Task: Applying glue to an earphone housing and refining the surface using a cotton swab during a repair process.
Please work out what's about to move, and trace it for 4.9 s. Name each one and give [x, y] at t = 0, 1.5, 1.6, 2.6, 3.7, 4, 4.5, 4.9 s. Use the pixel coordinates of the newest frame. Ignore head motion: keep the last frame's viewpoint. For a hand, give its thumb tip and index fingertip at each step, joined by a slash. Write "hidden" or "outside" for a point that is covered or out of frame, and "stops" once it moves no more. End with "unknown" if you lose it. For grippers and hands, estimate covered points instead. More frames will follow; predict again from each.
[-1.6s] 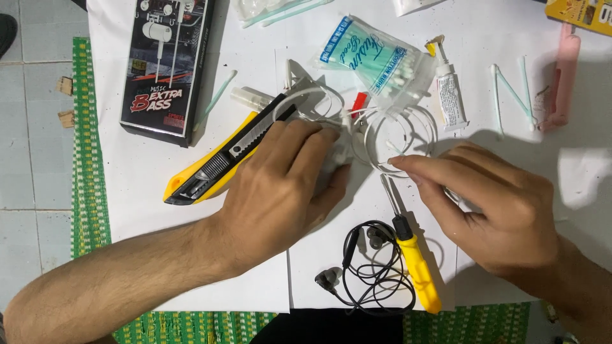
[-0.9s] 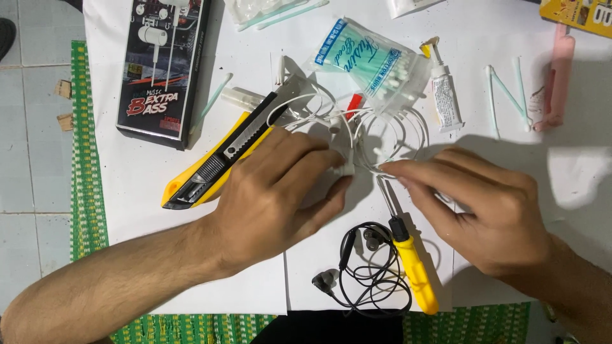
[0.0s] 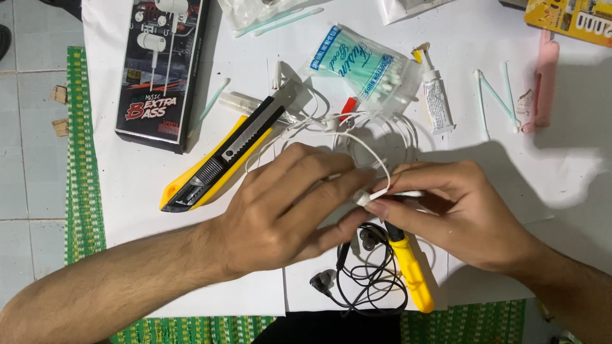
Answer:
white wired earphones: [365, 199] [353, 195] [353, 195] [354, 199] [355, 196] [355, 197] [352, 195] [356, 174]
mint-green cotton swab: [409, 194] [446, 179] [437, 194] [393, 199] [403, 181] [403, 188] [390, 197] [387, 195]
left hand: [364, 211]/[365, 179] [350, 201]/[356, 179] [351, 203]/[356, 180] [353, 206]/[355, 185] [353, 206]/[357, 181] [353, 205]/[356, 180] [351, 202]/[356, 182] [356, 200]/[354, 183]
right hand: [384, 220]/[369, 203] [452, 191]/[434, 179] [438, 209]/[425, 191] [403, 212]/[398, 187] [411, 192]/[410, 171] [414, 198]/[413, 175] [400, 205]/[397, 186] [395, 205]/[390, 188]

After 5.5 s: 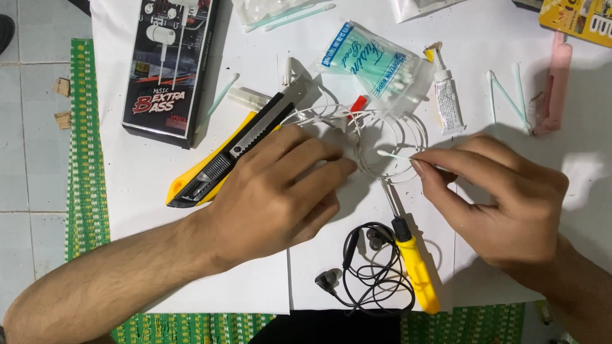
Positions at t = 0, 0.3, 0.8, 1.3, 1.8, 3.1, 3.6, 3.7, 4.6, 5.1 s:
white wired earphones: [350, 161] [356, 169] [364, 172] [370, 183] [376, 189] [372, 203] [372, 202] [371, 202] [374, 202] [378, 191]
mint-green cotton swab: [416, 160] [419, 145] hidden hidden hidden hidden hidden hidden hidden hidden
left hand: [338, 190]/[349, 168] [336, 185]/[340, 169] [337, 183]/[344, 173] [348, 199]/[354, 186] [349, 212]/[364, 182] [362, 221]/[370, 197] [359, 219]/[371, 194] [360, 217]/[370, 197] [365, 231]/[377, 195] [358, 226]/[318, 228]
right hand: [423, 166]/[430, 154] [427, 153]/[431, 148] [377, 183]/[364, 166] [383, 195]/[376, 169] [379, 206]/[401, 183] [394, 220]/[372, 211] [387, 216]/[375, 207] [388, 217]/[376, 206] [387, 229]/[385, 208] [391, 221]/[388, 196]

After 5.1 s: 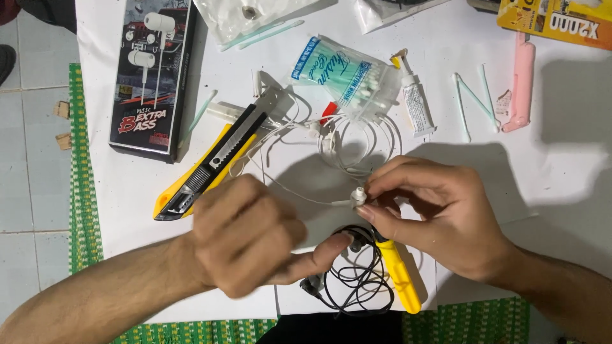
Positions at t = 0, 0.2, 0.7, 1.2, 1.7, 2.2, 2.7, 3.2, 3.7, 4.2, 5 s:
white wired earphones: [358, 197] [352, 203] [346, 213] [335, 199] [336, 197] [329, 193] [332, 202] [325, 196] [327, 200] [329, 205] [323, 204]
small glue tube: [415, 103] [415, 103] [415, 103] [415, 103] [407, 98] [428, 135] [402, 182] [402, 181] [405, 177] [408, 180] [399, 187]
left hand: [335, 232]/[296, 235] [349, 207]/[347, 188] [341, 225]/[342, 210] [333, 203]/[335, 188] [333, 200]/[334, 186] [329, 203]/[330, 184] [331, 210]/[331, 188] [324, 205]/[320, 194] [322, 217]/[322, 192] [322, 222]/[326, 200] [318, 219]/[321, 198]
right hand: [372, 225]/[367, 201] [368, 233]/[364, 213] [373, 237]/[370, 214] [459, 77]/[470, 70] [402, 116]/[426, 106] [413, 155]/[416, 141] [403, 203]/[391, 182] [404, 202]/[395, 180] [411, 201]/[408, 174] [415, 204]/[403, 180] [401, 211]/[397, 184]

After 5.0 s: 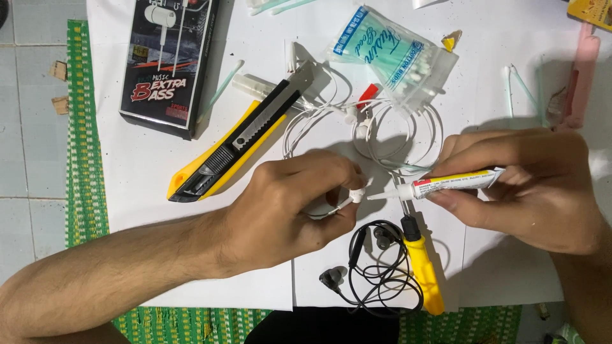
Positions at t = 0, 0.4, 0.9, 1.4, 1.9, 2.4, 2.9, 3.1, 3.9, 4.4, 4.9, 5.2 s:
small glue tube: [445, 183] [444, 184] [440, 188] [435, 190] [427, 191] stops
right hand: [437, 208]/[439, 179] [436, 208]/[438, 181] [436, 212]/[430, 186] [434, 213]/[423, 187] [422, 214]/[416, 190] [419, 211]/[413, 186] [419, 211]/[413, 186] [419, 212]/[414, 185] [420, 209]/[412, 183] [424, 211]/[413, 188] [423, 212]/[414, 183] [422, 210]/[411, 187]

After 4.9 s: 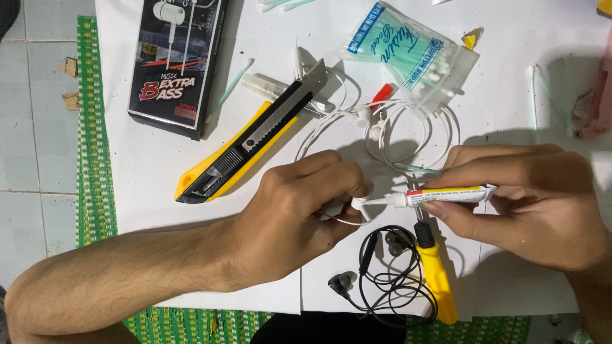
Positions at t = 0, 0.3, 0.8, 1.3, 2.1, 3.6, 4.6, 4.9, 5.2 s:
small glue tube: [438, 197] [436, 197] [437, 197] [440, 192] [439, 193] [574, 102] [494, 87] stops
left hand: [356, 219]/[361, 200] [357, 221]/[360, 199] [356, 221]/[358, 202] [355, 219]/[357, 201] [355, 217]/[350, 203] [368, 219]/[365, 198] [371, 215]/[369, 198] [366, 215]/[369, 199] [365, 217]/[367, 200]
right hand: [436, 218]/[427, 188] [434, 216]/[423, 193] [438, 216]/[429, 195] [440, 212]/[429, 190] [439, 212]/[427, 188] [589, 129]/[562, 98] [463, 136]/[486, 134] [431, 187]/[439, 171] [441, 181]/[447, 162]

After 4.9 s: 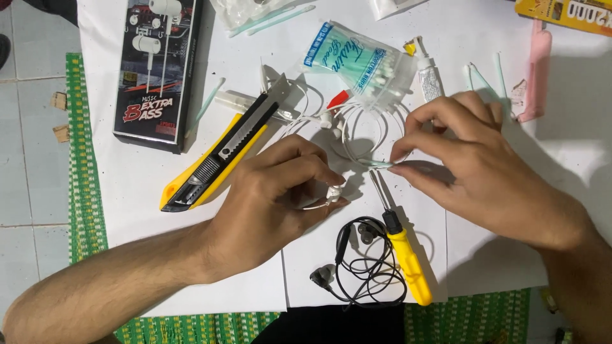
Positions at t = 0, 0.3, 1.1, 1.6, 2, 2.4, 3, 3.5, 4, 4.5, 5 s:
white wired earphones: [334, 193] [335, 193] [336, 200] [337, 200] [334, 199] [331, 198] [331, 195] [331, 196] [330, 199] [325, 203] [326, 203]
mint-green cotton swab: [392, 164] [398, 163] [376, 203] [372, 203] [369, 198] [366, 200] [369, 198] [367, 199] [361, 203] [354, 200] [357, 199]
left hand: [338, 207]/[337, 191] [336, 209]/[335, 192] [333, 213]/[335, 198] [332, 208]/[330, 199] [333, 204]/[332, 194] [333, 202]/[332, 191] [331, 200]/[328, 189] [331, 199]/[328, 189] [332, 190]/[330, 189] [327, 181]/[331, 181] [325, 182]/[329, 182]
right hand: [397, 179]/[402, 163] [406, 173]/[409, 155] [388, 205]/[386, 192] [381, 204]/[379, 191] [386, 204]/[374, 190] [382, 212]/[369, 192] [384, 209]/[373, 198] [383, 213]/[371, 198] [375, 213]/[365, 203] [368, 214]/[358, 202] [368, 204]/[362, 200]

